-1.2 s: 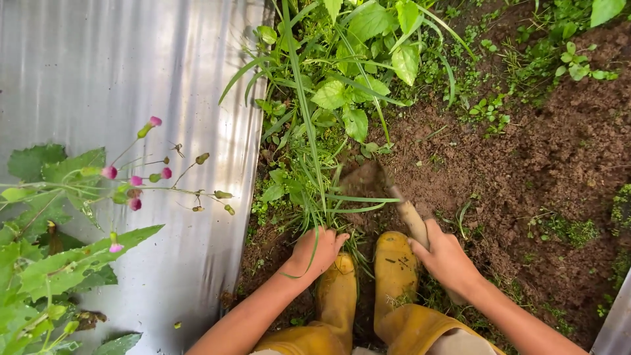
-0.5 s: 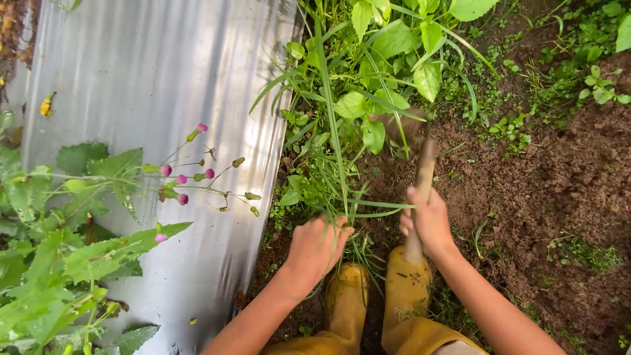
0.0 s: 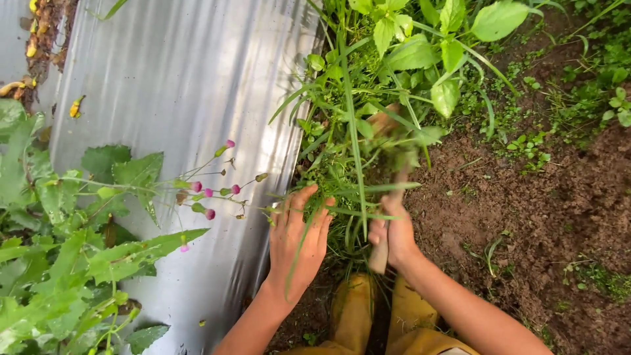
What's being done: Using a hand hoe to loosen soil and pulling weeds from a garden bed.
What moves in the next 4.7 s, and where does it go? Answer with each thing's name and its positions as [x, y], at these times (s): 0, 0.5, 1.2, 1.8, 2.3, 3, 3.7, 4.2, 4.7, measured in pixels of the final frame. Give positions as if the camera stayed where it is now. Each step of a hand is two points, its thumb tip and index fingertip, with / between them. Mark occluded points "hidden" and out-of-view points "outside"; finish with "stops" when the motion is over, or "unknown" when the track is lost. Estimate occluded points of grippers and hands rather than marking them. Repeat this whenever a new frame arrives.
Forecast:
hand hoe with wooden handle: [401, 176] [408, 172] [353, 236] [379, 206] [403, 204] [421, 178] [407, 208] [405, 210] [444, 150]
bunch of grassy weeds: [333, 205] [340, 203] [337, 213] [345, 223] [354, 234] [356, 248] [363, 244] stops
left hand: [326, 215]/[330, 201] [334, 231]/[343, 217] [346, 241]/[350, 233] [353, 255]/[360, 242] [362, 270]/[352, 270] [368, 288]/[360, 280] [398, 277]/[402, 256] [405, 275]/[410, 258] [376, 274]/[383, 251]
right hand: [380, 200]/[379, 210] [379, 207]/[382, 223] [345, 255]/[353, 263] [365, 240]/[373, 256] [383, 248]/[388, 249] [416, 236]/[420, 225] [436, 249]/[442, 233] [443, 250]/[445, 244] [425, 202]/[437, 197]

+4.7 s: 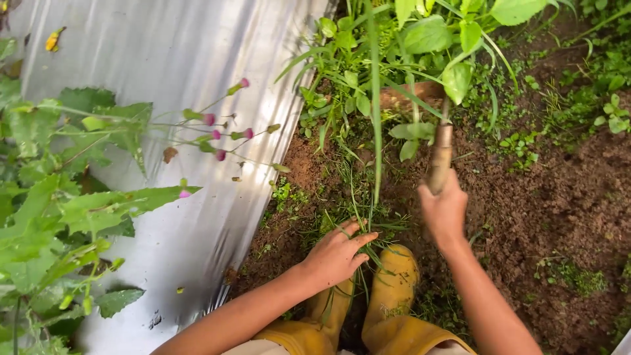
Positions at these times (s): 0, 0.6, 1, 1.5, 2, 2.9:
hand hoe with wooden handle: [444, 140] [393, 177] [392, 179] [397, 182] [385, 182] [406, 161]
left hand: [365, 256]/[374, 234] [359, 258]/[369, 232] [360, 260]/[368, 234] [354, 261]/[365, 234] [347, 262]/[354, 235] [345, 263]/[350, 236]
right hand: [419, 190]/[431, 186] [401, 219]/[400, 213] [403, 224]/[399, 217] [403, 228]/[403, 217] [393, 232]/[392, 225] [401, 211]/[402, 195]

